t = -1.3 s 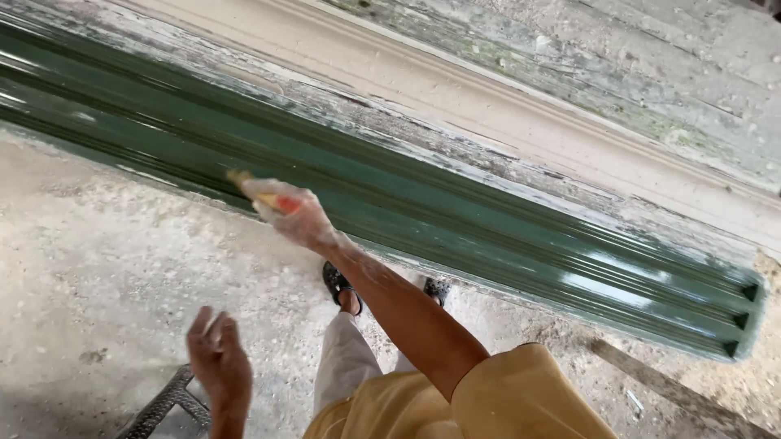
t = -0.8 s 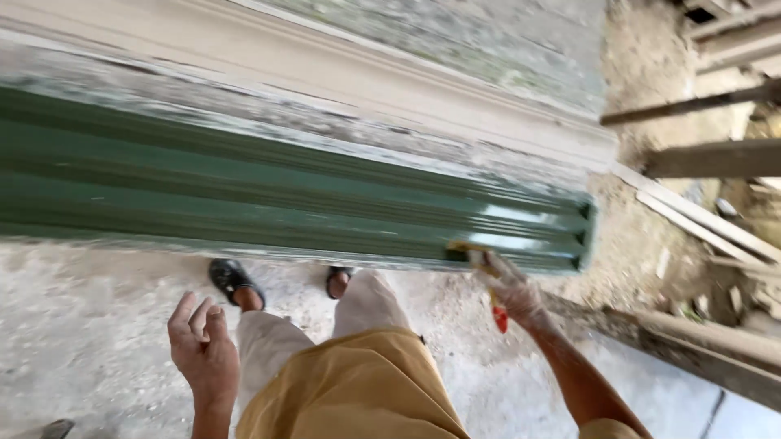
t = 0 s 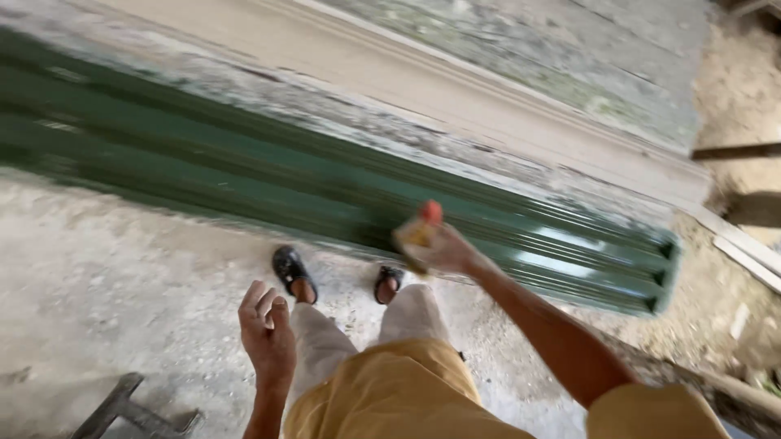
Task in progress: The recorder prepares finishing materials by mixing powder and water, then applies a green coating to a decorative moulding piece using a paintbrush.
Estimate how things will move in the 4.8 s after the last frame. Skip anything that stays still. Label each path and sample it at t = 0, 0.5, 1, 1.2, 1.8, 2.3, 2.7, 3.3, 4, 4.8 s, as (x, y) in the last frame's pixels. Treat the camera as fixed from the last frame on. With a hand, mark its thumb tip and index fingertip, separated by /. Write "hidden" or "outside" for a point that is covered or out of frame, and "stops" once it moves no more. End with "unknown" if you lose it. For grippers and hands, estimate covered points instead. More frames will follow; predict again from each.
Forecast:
yellow paintbrush with red-tipped handle: (419, 235) (336, 203) (611, 331) (613, 336) (590, 318) (647, 339) (476, 249) (197, 109) (650, 270) (40, 4)
left hand: (278, 300)/(260, 287) (212, 297)/(193, 289) (298, 296)/(277, 277) (323, 293)/(306, 272) (321, 278)/(305, 257) (335, 265)/(319, 243) (282, 299)/(259, 280) (188, 332)/(164, 334) (293, 259)/(271, 243) outside
right hand: (407, 251)/(403, 236) (329, 215)/(322, 189) (617, 346)/(611, 322) (609, 340)/(610, 322) (598, 324)/(598, 322) (650, 349)/(635, 328) (472, 257)/(460, 248) (208, 131)/(198, 106) (636, 267)/(646, 274) (26, 15)/outside

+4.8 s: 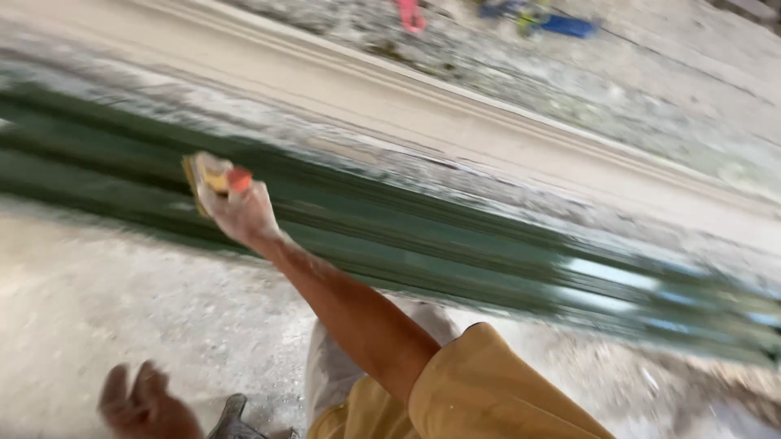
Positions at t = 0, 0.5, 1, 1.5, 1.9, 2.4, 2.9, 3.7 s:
yellow paintbrush with red-tipped handle: (215, 183) (590, 320) (660, 336) (398, 219) (379, 206) (453, 220) outside (548, 274)
left hand: (152, 378)/(130, 374) (209, 280)/(207, 284) unknown
right hand: (207, 195)/(210, 170) (595, 324)/(600, 316) (651, 331)/(657, 341) (388, 216)/(401, 199) (375, 209)/(376, 209) (437, 213)/(442, 221) outside (528, 269)/(537, 278)

